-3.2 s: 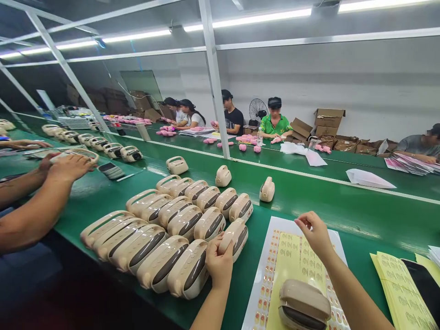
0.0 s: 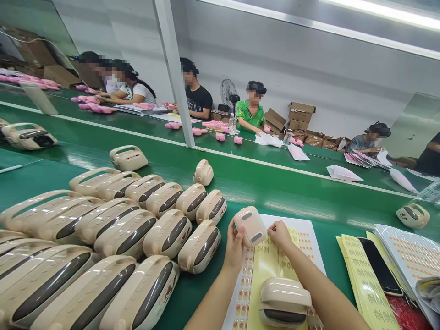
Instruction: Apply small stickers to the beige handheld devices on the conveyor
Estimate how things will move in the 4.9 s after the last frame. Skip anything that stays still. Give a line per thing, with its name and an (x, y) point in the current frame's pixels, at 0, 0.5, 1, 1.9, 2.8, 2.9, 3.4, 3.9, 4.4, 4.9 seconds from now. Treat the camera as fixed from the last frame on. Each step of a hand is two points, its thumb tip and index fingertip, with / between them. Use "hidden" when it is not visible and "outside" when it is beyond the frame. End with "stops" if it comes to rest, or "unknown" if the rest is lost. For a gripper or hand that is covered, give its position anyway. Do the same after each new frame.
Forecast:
beige handheld device with handle: (250, 226) (247, 225) (247, 225) (254, 229) (253, 232) (257, 234) (248, 215) (237, 212) (231, 212) (231, 212)
beige handheld device with handle: (203, 172) (203, 172) (203, 172) (203, 172) (203, 172) (203, 172) (203, 172) (203, 172) (234, 176) (291, 189)
left hand: (241, 225)/(238, 217) (238, 224)/(236, 217) (238, 223)/(236, 217) (246, 227)/(242, 216) (239, 228)/(256, 222) (246, 236)/(258, 222) (242, 201)/(242, 201) (232, 193)/(226, 186) (236, 164)/(232, 162) (282, 209)/(286, 194)
right hand: (266, 227)/(267, 225) (266, 225)/(267, 222) (266, 225)/(273, 230) (256, 224)/(261, 227) (267, 224)/(264, 222) (270, 223)/(266, 221) (266, 205)/(270, 184) (276, 223)/(275, 213) (273, 227)/(274, 218) (287, 204)/(290, 195)

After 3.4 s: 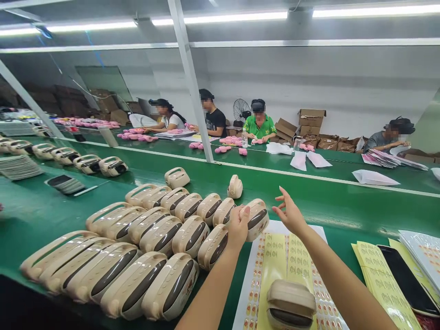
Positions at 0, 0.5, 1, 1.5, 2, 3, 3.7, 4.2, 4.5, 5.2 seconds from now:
beige handheld device with handle: (255, 219) (247, 217) (241, 216) stops
beige handheld device with handle: (235, 187) (235, 187) (241, 187) (280, 194) (262, 235) (261, 237) (248, 237) (264, 247) stops
left hand: (250, 206)/(251, 207) (242, 200)/(237, 194) (246, 173)/(242, 172) (287, 213)/(291, 199) (242, 230)/(266, 224) (235, 232)/(253, 223) (229, 238)/(238, 224) (255, 239)/(254, 228) stops
right hand: (272, 209)/(276, 189) (284, 228)/(285, 219) (283, 233)/(284, 223) (293, 209)/(297, 200) (277, 218)/(277, 205) (270, 235)/(271, 240) (273, 233)/(277, 238) (267, 241)/(273, 243) (267, 243)/(270, 246) (264, 245)/(267, 246)

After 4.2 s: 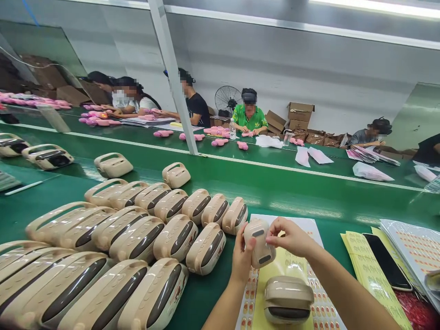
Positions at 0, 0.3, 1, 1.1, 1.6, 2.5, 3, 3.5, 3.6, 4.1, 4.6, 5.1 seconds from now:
beige handheld device with handle: (259, 243) (260, 243) (259, 242) (259, 242) (259, 241) (228, 258) stops
beige handheld device with handle: (176, 174) (176, 174) (176, 174) (176, 174) (176, 174) (176, 174) (195, 176) (221, 168) (234, 167) (290, 198) (235, 243) (229, 255)
left hand: (251, 237)/(249, 225) (253, 235)/(250, 224) (252, 235)/(249, 225) (249, 234)/(249, 224) (242, 284)/(245, 228) (215, 254)/(205, 237) (194, 176)/(190, 173) (222, 177)/(219, 174) (234, 181)/(233, 179) (281, 211)/(279, 198) (199, 246)/(229, 225) (197, 249)/(218, 230)
right hand: (266, 239)/(271, 240) (264, 240)/(267, 243) (261, 242)/(264, 243) (266, 233)/(267, 233) (269, 217)/(265, 202) (276, 222)/(276, 214) (274, 229)/(276, 222) (274, 227)/(275, 221) (274, 225)/(276, 217) (302, 200)/(300, 186) (268, 224)/(267, 221) (263, 234)/(264, 231)

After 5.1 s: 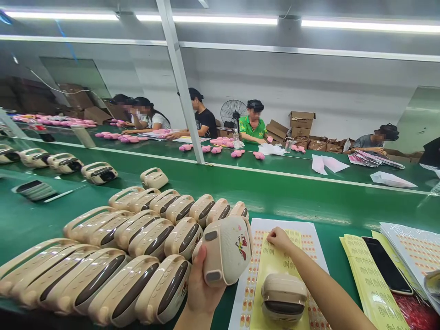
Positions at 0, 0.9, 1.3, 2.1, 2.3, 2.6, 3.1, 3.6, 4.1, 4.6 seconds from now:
beige handheld device with handle: (228, 249) (239, 248) (256, 248) (260, 249) (258, 249) (236, 251) (215, 273) (185, 304) outside outside
left hand: (200, 244)/(219, 229) (231, 234)/(234, 224) (250, 235)/(245, 221) (254, 236)/(248, 223) (244, 234)/(249, 229) (217, 238)/(230, 224) unknown
right hand: (264, 237)/(265, 235) (269, 228)/(273, 232) (263, 240)/(268, 240) (263, 240)/(265, 244) (292, 241)/(292, 241) (393, 277)/(393, 284) (346, 279)/(343, 271) (304, 262)/(299, 255) outside outside

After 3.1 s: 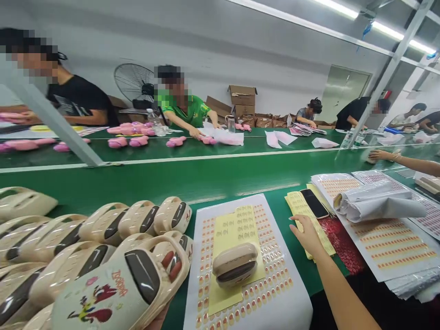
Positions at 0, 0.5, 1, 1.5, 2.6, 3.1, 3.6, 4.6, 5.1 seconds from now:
beige handheld device with handle: (118, 289) outside outside outside outside outside outside outside outside
right hand: (289, 225)/(287, 220) (258, 227)/(254, 223) outside outside outside/(194, 308) (210, 326)/(204, 306) outside outside outside

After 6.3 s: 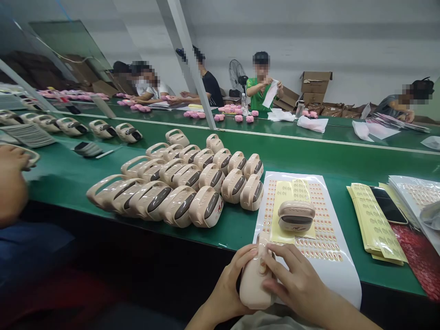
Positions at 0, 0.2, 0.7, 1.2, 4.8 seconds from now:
beige handheld device with handle: (252, 192) (252, 192) (252, 192) (252, 192) (234, 299)
beige handheld device with handle: (256, 278) (258, 279) (260, 291) (325, 152) (347, 166)
left hand: (261, 304)/(256, 253) (263, 311)/(256, 255) (257, 322)/(254, 265) (241, 231)/(237, 217) unknown
right hand: (265, 281)/(258, 258) (259, 289)/(263, 232) (272, 256)/(263, 254) (339, 154)/(342, 162) (259, 281)/(258, 295)

